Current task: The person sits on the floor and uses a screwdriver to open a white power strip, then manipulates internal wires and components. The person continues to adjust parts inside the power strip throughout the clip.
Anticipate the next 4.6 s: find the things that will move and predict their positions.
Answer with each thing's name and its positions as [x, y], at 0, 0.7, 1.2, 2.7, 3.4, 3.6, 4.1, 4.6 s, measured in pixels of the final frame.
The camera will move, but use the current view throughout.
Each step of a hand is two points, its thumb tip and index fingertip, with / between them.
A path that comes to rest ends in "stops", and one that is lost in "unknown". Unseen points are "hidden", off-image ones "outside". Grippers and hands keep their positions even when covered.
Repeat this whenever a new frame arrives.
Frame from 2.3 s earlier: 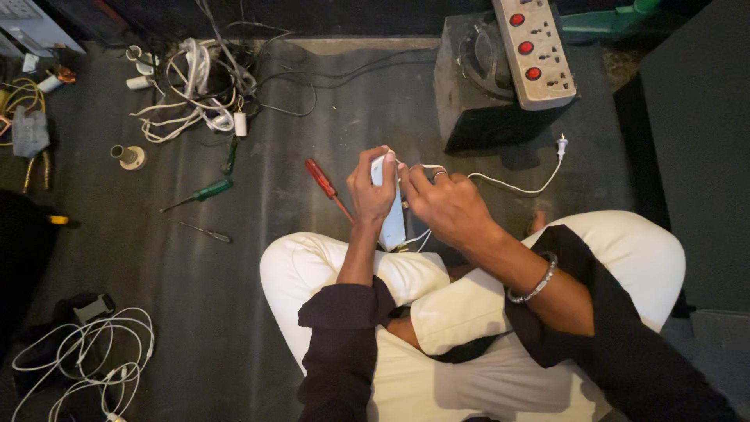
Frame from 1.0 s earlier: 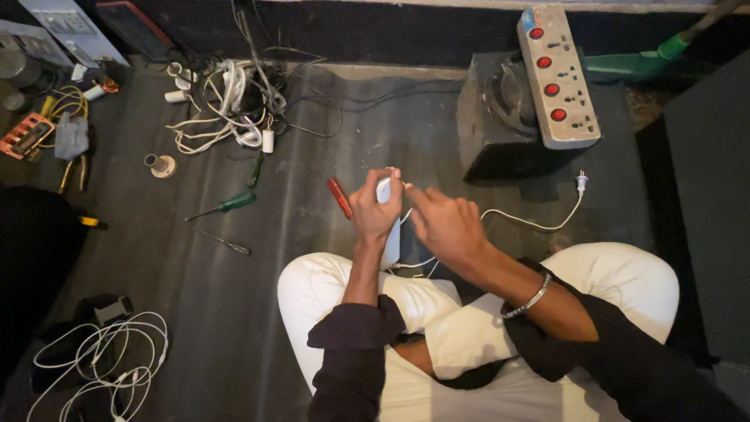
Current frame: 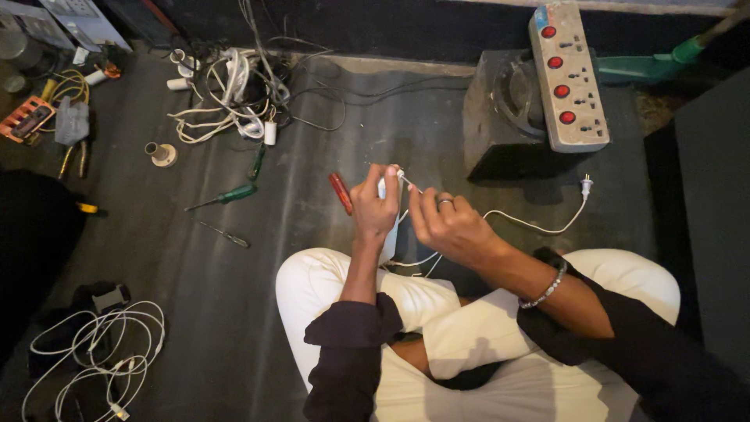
white power strip: [388, 223] [393, 224] [395, 222] [385, 153] [394, 153] [394, 157] [409, 168] [419, 169]
green-handled screwdriver: [423, 195] [431, 198] [439, 207] [457, 183] [457, 198] [461, 184] [449, 176] [456, 167]
left hand: [392, 167]/[394, 169] [401, 174]/[400, 177] [403, 174]/[403, 177] [371, 148]/[396, 134] [387, 161]/[391, 136] [382, 158]/[392, 140] [410, 171]/[399, 154] [419, 170]/[411, 150]
right hand: [431, 206]/[418, 184] [429, 196]/[421, 190] [434, 197]/[423, 191] [438, 190]/[433, 183] [439, 195]/[431, 197] [450, 200]/[457, 167] [448, 183]/[462, 157] [459, 175]/[473, 159]

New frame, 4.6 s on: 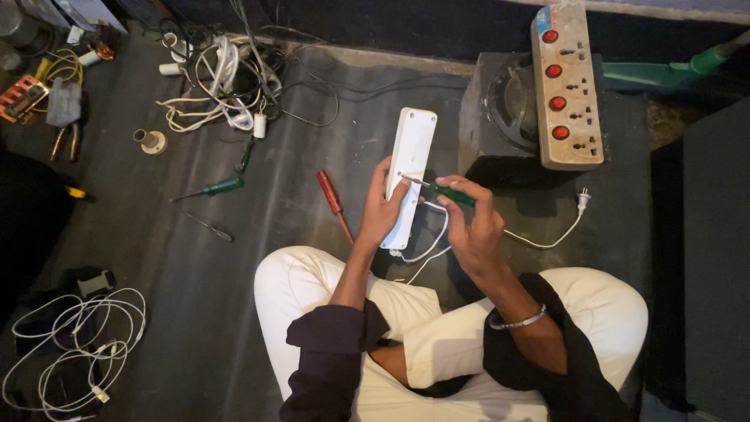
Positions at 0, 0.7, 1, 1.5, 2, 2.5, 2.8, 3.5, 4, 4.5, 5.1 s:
white power strip: [408, 179] [412, 183] [412, 182] [407, 203] [401, 220] stops
green-handled screwdriver: [439, 189] [431, 199] [435, 192] [426, 204] [418, 211] [419, 202] [417, 203] hidden hidden [408, 204] [407, 201]
left hand: [407, 182]/[400, 159] [412, 184]/[404, 160] [410, 185]/[400, 162] [412, 207]/[416, 185] [405, 220]/[409, 210] [415, 234]/[408, 202] [412, 235]/[407, 203] [410, 217]/[405, 202] [409, 224]/[406, 212] [415, 234]/[407, 199] [416, 233]/[408, 198]
right hand: [442, 196]/[457, 183] [427, 208]/[438, 196] [438, 203]/[443, 189] [423, 212]/[424, 194] [427, 216]/[422, 200] [420, 208]/[427, 189] [427, 210]/[425, 189] [400, 213]/[396, 197] [410, 210]/[408, 179] [408, 206]/[410, 178] [412, 201]/[411, 178]

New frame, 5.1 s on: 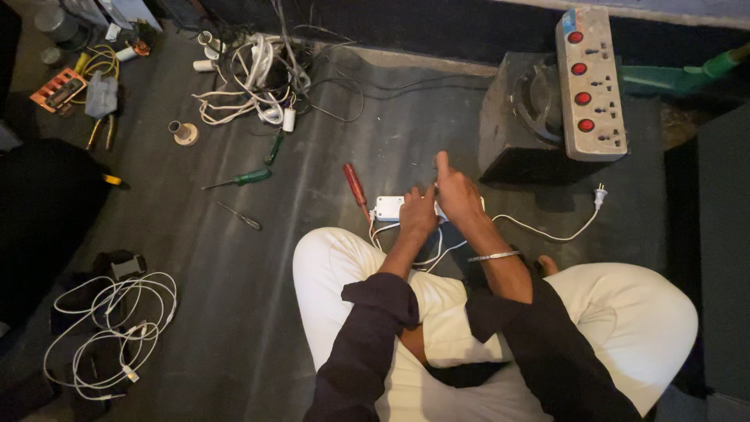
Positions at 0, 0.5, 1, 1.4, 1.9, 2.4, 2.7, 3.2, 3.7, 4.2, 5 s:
left hand: [440, 220]/[432, 186] [437, 218]/[433, 186] [439, 220]/[431, 197] [439, 219]/[429, 197] [437, 219]/[428, 191] [438, 219]/[428, 189] [439, 219]/[429, 187] [438, 221]/[429, 188] [436, 200]/[428, 191] [433, 198]/[431, 192] [435, 184]/[438, 170]
right hand: [441, 185]/[441, 163] [442, 184]/[444, 163] [442, 176]/[446, 160] [445, 181]/[445, 160] [445, 180]/[445, 163] [443, 176]/[444, 165] [443, 178]/[444, 163] [444, 189]/[438, 174] [436, 194]/[440, 181] [455, 190]/[432, 164] [443, 184]/[443, 163]

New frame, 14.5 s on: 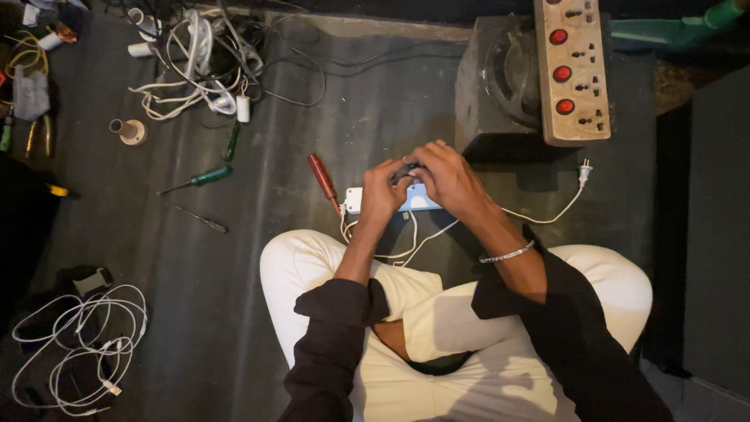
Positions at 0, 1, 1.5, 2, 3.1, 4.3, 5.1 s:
green-handled screwdriver: [411, 169] [421, 163] [424, 159] [423, 160] [413, 174] [419, 169] [413, 174]
left hand: [409, 178]/[410, 160] [390, 175]/[395, 157] [398, 201]/[389, 177] [391, 207]/[390, 177] [380, 192]/[394, 180] stops
right hand: [417, 171]/[413, 161] [418, 168]/[427, 155] [429, 155]/[428, 139] [427, 156]/[424, 140] [405, 180]/[406, 162] [424, 163]/[419, 149] [416, 176]/[406, 160]

